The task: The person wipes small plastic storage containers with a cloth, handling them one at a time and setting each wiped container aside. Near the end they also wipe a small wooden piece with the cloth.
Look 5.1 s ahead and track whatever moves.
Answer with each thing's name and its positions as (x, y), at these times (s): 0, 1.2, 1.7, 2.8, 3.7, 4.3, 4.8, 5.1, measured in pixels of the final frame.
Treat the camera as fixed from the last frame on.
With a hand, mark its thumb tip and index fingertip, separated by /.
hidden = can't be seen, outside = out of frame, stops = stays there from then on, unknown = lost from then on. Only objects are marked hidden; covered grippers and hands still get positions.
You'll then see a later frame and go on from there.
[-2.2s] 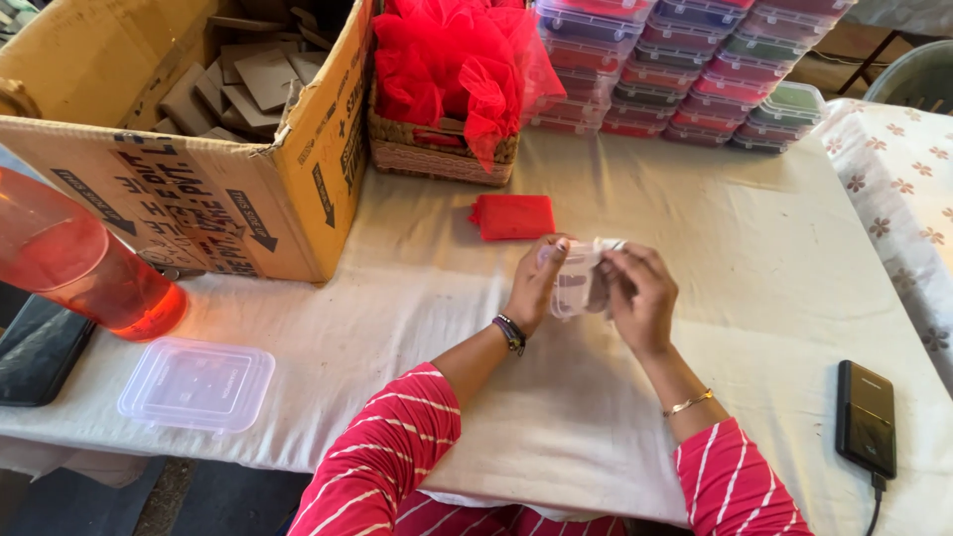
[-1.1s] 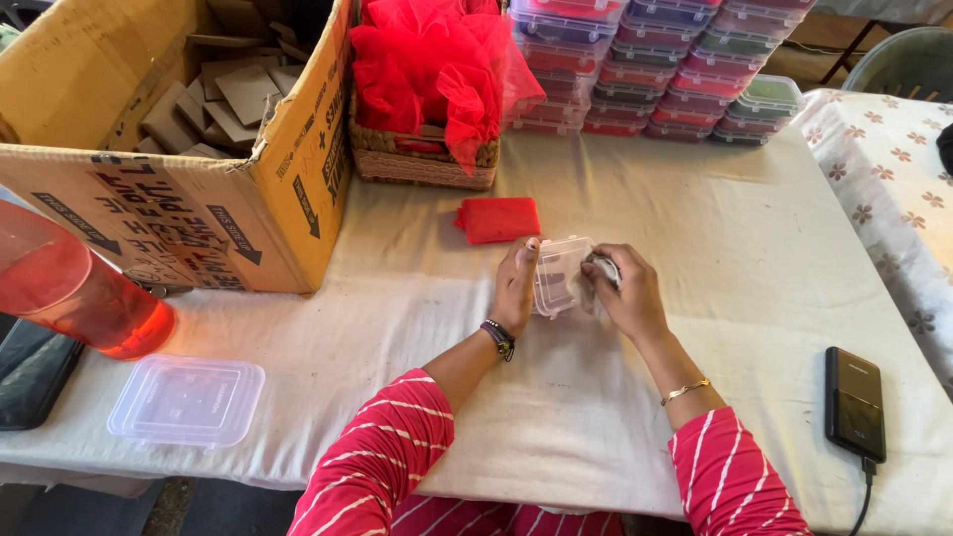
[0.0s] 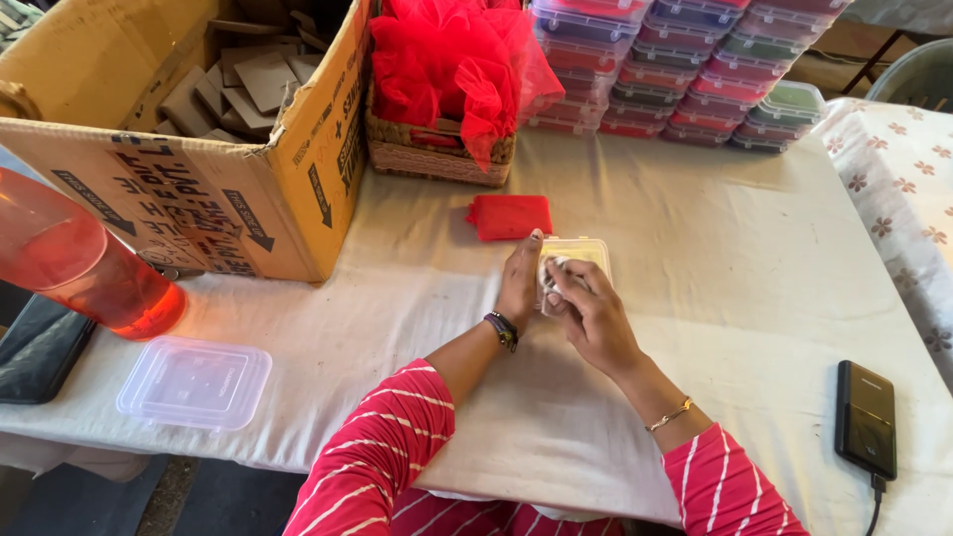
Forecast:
white wiping cloth: (552, 280) (553, 285) (577, 279) (573, 269) (601, 305) (610, 252) (585, 265) (602, 269)
left hand: (532, 235)/(555, 239) (527, 235)/(549, 242) (533, 238)/(553, 244) (552, 249)/(568, 252) (539, 241)/(554, 244) (558, 250)/(566, 250) (541, 241)/(554, 243) (552, 247)/(559, 248)
right hand: (555, 297)/(554, 261) (563, 305)/(553, 293) (582, 300)/(574, 289) (569, 292)/(562, 276) (594, 278)/(600, 273) (599, 266)/(599, 250) (583, 282)/(576, 253) (595, 270)/(598, 247)

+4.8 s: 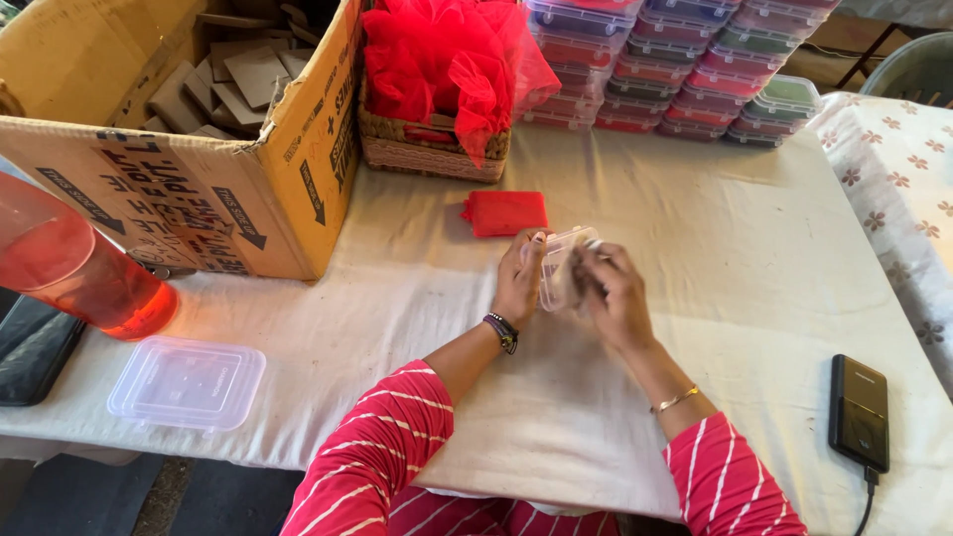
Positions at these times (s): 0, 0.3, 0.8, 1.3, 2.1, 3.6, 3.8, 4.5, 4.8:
white wiping cloth: (584, 259) (600, 264) (572, 263) (572, 279) (561, 266) (555, 290) (549, 278) (586, 275) (603, 246)
right hand: (581, 277)/(575, 248) (593, 264)/(596, 241) (577, 291)/(560, 271) (581, 305)/(561, 293) (562, 295)/(557, 267) (552, 300)/(556, 289) (556, 309)/(544, 291) (585, 275)/(576, 260) (604, 263)/(617, 227)

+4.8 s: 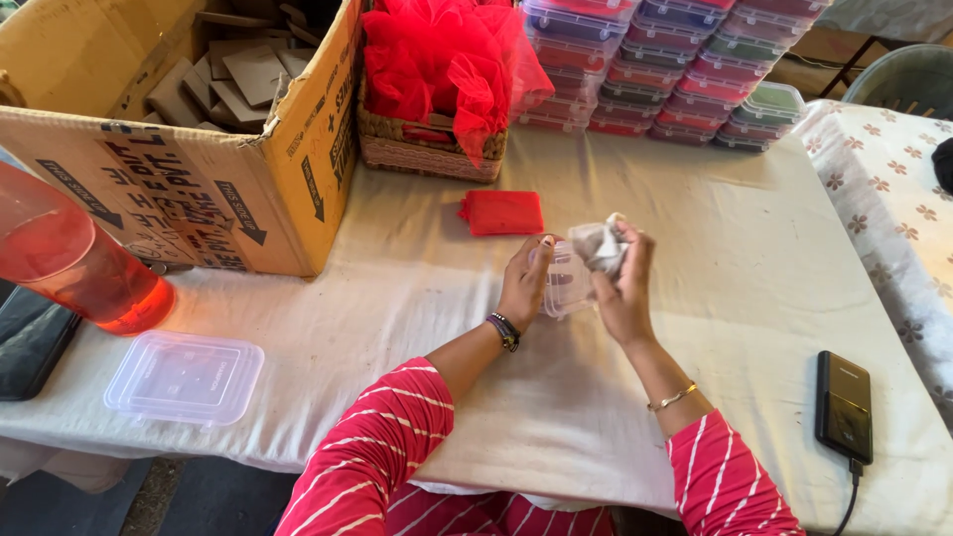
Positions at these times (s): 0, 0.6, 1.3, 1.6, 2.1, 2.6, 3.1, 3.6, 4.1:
white wiping cloth: (600, 246) (593, 273) (588, 248) (548, 265) (563, 255) (557, 258) (555, 267) (551, 263) (557, 259)
right hand: (601, 263)/(615, 228) (581, 282)/(590, 265) (586, 267)/(578, 238) (555, 291)/(552, 245) (562, 285)/(561, 274) (560, 281)/(556, 259) (556, 285)/(556, 269) (558, 283)/(555, 261) (568, 278)/(565, 258)

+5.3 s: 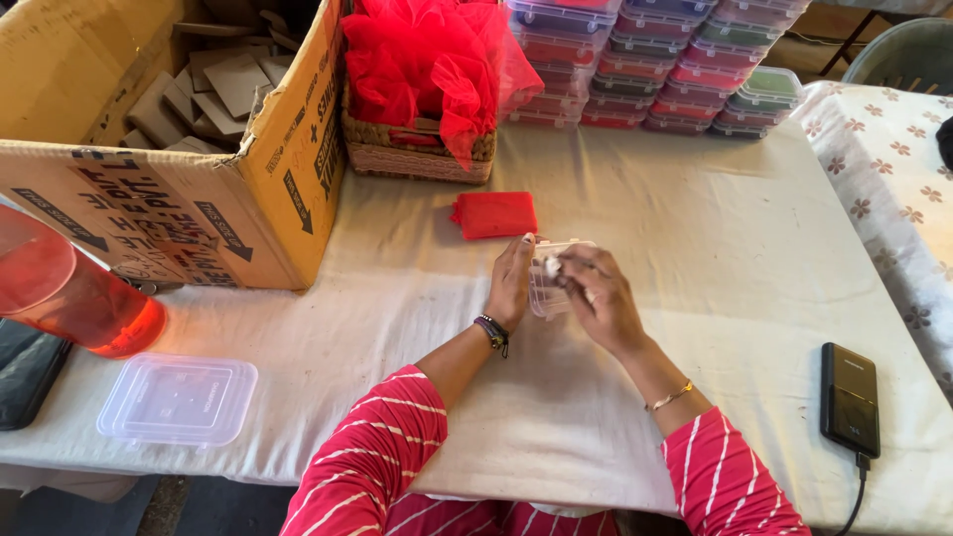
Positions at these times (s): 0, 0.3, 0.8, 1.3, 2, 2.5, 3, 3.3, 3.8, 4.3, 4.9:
small clear plastic container: (558, 277) (556, 275) (561, 280) (567, 276) (562, 266) (569, 280) (576, 282) (567, 272) (559, 267) (578, 300) (576, 283)
white wiping cloth: (554, 268) (571, 255) (577, 258) (588, 256) (565, 285) (575, 252) (605, 249) (600, 268) (573, 301) (576, 264) (560, 284)
left hand: (526, 237)/(548, 248) (526, 234)/(547, 246) (534, 240)/(553, 247) (535, 239)/(553, 247) (526, 234)/(546, 241) (547, 242)/(558, 246) (552, 246)/(561, 254) (533, 235)/(547, 248) (520, 229)/(540, 238) (557, 255)/(577, 265) (541, 242)/(562, 253)
right hand: (564, 278)/(559, 261) (579, 266)/(573, 247) (588, 264)/(578, 244) (591, 265)/(581, 249) (564, 296)/(560, 283) (581, 285)/(566, 266) (607, 262)/(598, 239) (599, 272)/(596, 258) (571, 304)/(572, 302) (573, 280)/(567, 269) (559, 298)/(552, 290)

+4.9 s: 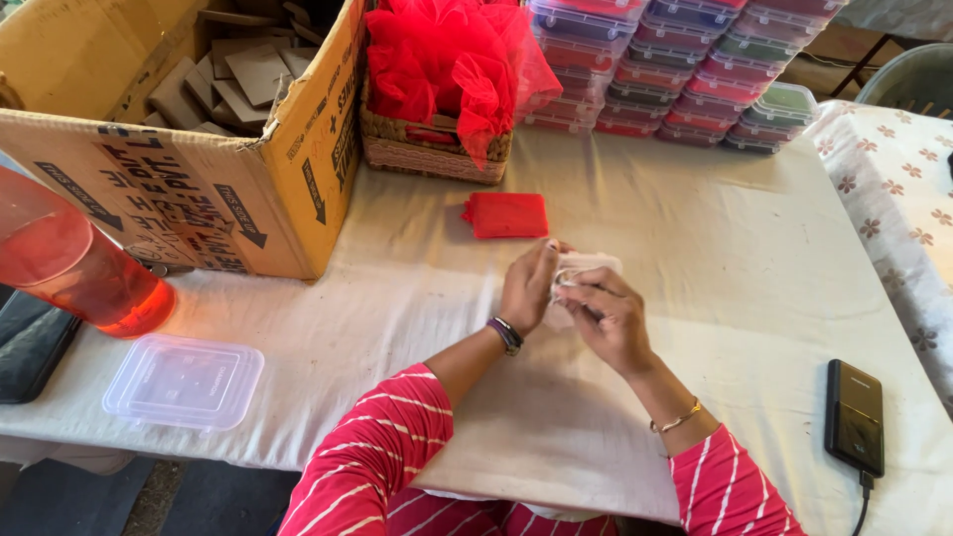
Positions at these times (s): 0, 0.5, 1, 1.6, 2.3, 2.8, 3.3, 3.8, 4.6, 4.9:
small clear plastic container: (581, 284) (563, 268) (581, 290) (555, 266) (565, 270) (567, 270) (581, 293) (581, 299) (566, 279) (569, 274)
white wiping cloth: (566, 284) (544, 296) (608, 254) (591, 284) (575, 284) (570, 288) (609, 258) (588, 267) (612, 287) (566, 298)
left hand: (549, 242)/(569, 255) (522, 226)/(547, 238) (555, 246)/(573, 258) (516, 224)/(539, 235) (528, 233)/(550, 240) (531, 231)/(551, 238) (552, 248)/(573, 260) (563, 255)/(580, 260) (529, 235)/(550, 246) (531, 237)/(554, 247)
right hand: (564, 299)/(558, 290) (548, 311)/(541, 301) (609, 264)/(605, 253) (582, 287)/(578, 279) (575, 300)/(568, 294) (569, 302)/(565, 295) (610, 271)/(605, 259) (588, 281)/(586, 268) (605, 298)/(598, 288) (565, 315)/(560, 305)

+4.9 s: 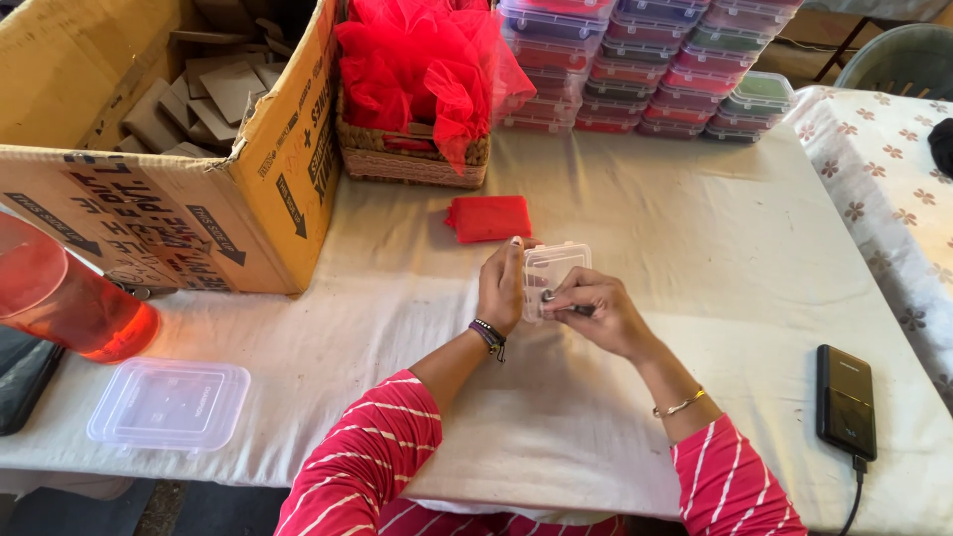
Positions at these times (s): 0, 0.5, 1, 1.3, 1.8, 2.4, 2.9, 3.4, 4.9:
small clear plastic container: (554, 275) (569, 296) (544, 269) (557, 272) (548, 272) (568, 292) (568, 280) (568, 279) (564, 271)
white wiping cloth: (552, 299) (586, 264) (576, 289) (537, 306) (579, 284) (595, 257) (558, 283) (555, 282) (557, 303)
left hand: (514, 240)/(538, 250) (547, 255)/(562, 261) (504, 229)/(527, 238) (518, 238)/(536, 243) (508, 234)/(530, 240) (545, 253)/(560, 258) (533, 248)/(549, 252) (540, 255)/(553, 252) (533, 248)/(543, 244)
right hand: (552, 316)/(546, 307) (585, 276)/(582, 268) (568, 297)/(565, 287) (535, 320)/(532, 312) (573, 296)/(570, 288) (591, 266)/(590, 258) (554, 291)/(555, 283) (564, 281)/(563, 274) (556, 307)/(552, 302)

